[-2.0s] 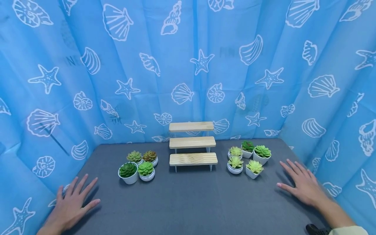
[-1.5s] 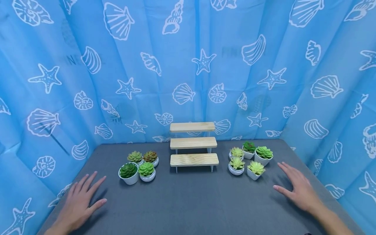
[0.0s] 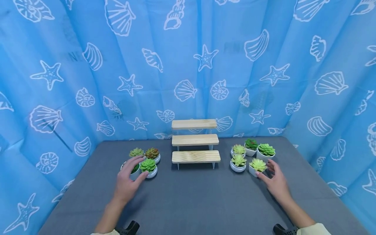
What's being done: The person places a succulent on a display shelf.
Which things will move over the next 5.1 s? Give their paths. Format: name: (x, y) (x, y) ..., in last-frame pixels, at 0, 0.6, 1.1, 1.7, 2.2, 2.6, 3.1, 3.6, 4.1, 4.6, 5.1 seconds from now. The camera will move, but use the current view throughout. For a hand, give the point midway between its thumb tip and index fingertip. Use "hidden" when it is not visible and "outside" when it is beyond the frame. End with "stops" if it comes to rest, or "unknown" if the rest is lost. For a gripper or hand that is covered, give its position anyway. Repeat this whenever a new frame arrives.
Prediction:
pale green succulent in square white pot: (257, 168) (257, 168) (257, 169) (255, 164) (248, 156) (240, 144) (231, 129) (223, 122) (218, 118) (213, 117) (210, 117)
left hand: (150, 165) (165, 155) (171, 155) (178, 156) stops
right hand: (266, 165) (264, 168) (265, 171) (263, 165) (255, 156) (247, 144) (237, 128) (230, 121) (225, 117) (220, 115) (217, 115)

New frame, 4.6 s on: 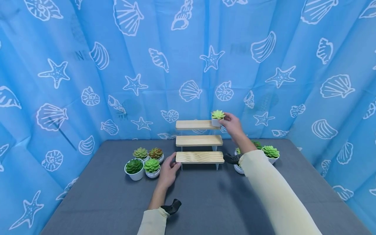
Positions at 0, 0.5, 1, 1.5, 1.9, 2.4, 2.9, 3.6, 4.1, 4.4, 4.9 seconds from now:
right hand: (225, 116) (222, 116) (223, 116) (229, 123) (238, 130) (250, 141) (257, 155) (251, 164) (248, 164) stops

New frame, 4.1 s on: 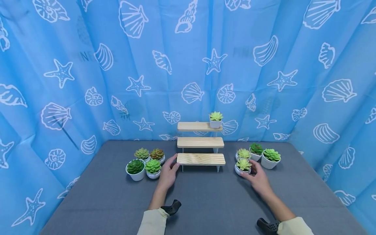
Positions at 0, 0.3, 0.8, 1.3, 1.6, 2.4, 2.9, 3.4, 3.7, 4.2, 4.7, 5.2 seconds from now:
spiky pale succulent in round ribbed pot: (243, 168) (243, 167) (243, 168) (241, 166) (240, 163) (233, 143) (225, 138) (220, 137) (217, 137) (212, 137) (208, 137) (204, 136)
right hand: (249, 166) (249, 167) (249, 168) (248, 167) (247, 163) (238, 143) (231, 138) (226, 138) (224, 138) (217, 138) (213, 138) (209, 138)

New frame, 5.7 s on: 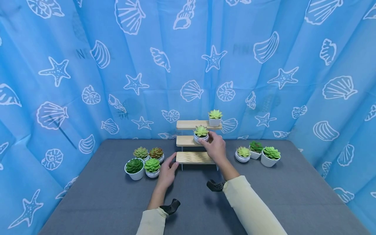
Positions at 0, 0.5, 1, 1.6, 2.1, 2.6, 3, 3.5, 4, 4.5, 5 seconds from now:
yellow-green succulent in round ribbed pot: (243, 155) (243, 155) (243, 155) (243, 155) (243, 155) (243, 155) (243, 155) (242, 154) (242, 154) (238, 148) (233, 134)
right hand: (207, 136) (207, 135) (208, 138) (226, 141) (240, 151) (251, 155) (252, 154) (249, 153) (248, 153) (245, 146) (240, 132)

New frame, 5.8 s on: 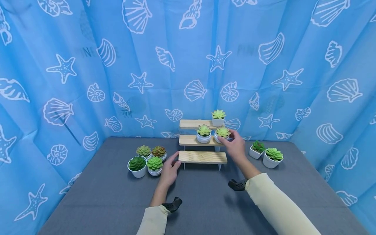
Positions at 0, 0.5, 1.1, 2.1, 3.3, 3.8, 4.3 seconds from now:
right hand: (227, 134) (226, 133) (228, 134) (263, 138) (280, 154) (279, 156) (274, 159)

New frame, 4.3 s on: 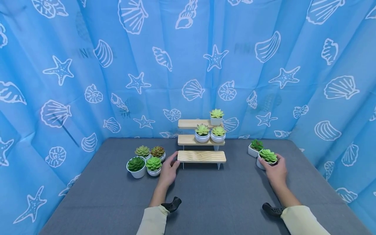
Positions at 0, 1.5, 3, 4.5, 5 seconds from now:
bright green succulent in large round white pot: (267, 159) (234, 162) (211, 153) (203, 151) (203, 151)
right hand: (273, 157) (238, 159) (215, 151) (210, 150) (224, 152)

